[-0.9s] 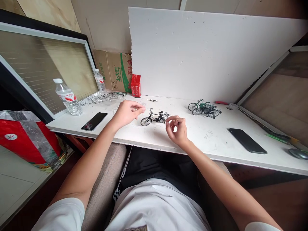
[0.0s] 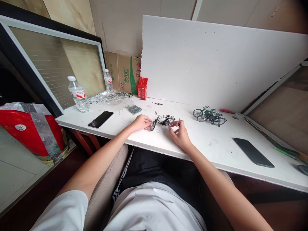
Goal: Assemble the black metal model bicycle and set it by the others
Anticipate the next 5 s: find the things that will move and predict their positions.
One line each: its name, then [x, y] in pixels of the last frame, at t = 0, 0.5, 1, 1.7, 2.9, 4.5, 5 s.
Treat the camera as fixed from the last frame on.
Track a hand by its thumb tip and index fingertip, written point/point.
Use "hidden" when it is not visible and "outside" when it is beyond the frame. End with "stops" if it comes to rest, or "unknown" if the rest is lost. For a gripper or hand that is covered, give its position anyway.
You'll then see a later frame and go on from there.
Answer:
left hand: [155, 123]/[152, 124] [150, 122]/[151, 122] [148, 123]/[150, 124] [149, 123]/[150, 125] [151, 122]/[152, 123] [147, 101]/[145, 102] unknown
right hand: [169, 128]/[176, 126] [168, 130]/[171, 127] [168, 130]/[171, 128] [170, 128]/[171, 128] [170, 131]/[168, 127] [172, 126]/[171, 129] [172, 127]/[171, 131]

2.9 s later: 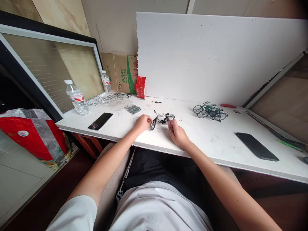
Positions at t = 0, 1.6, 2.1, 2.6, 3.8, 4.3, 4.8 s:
black metal model bicycle: [162, 120] [162, 120] [162, 120] [162, 120] [164, 119] [167, 117] [179, 100]
left hand: [151, 122]/[152, 122] [146, 100]/[144, 102] unknown
right hand: [171, 129]/[168, 126] [172, 124]/[172, 127] [172, 126]/[172, 129] [172, 126]/[172, 128] [174, 126]/[176, 123] stops

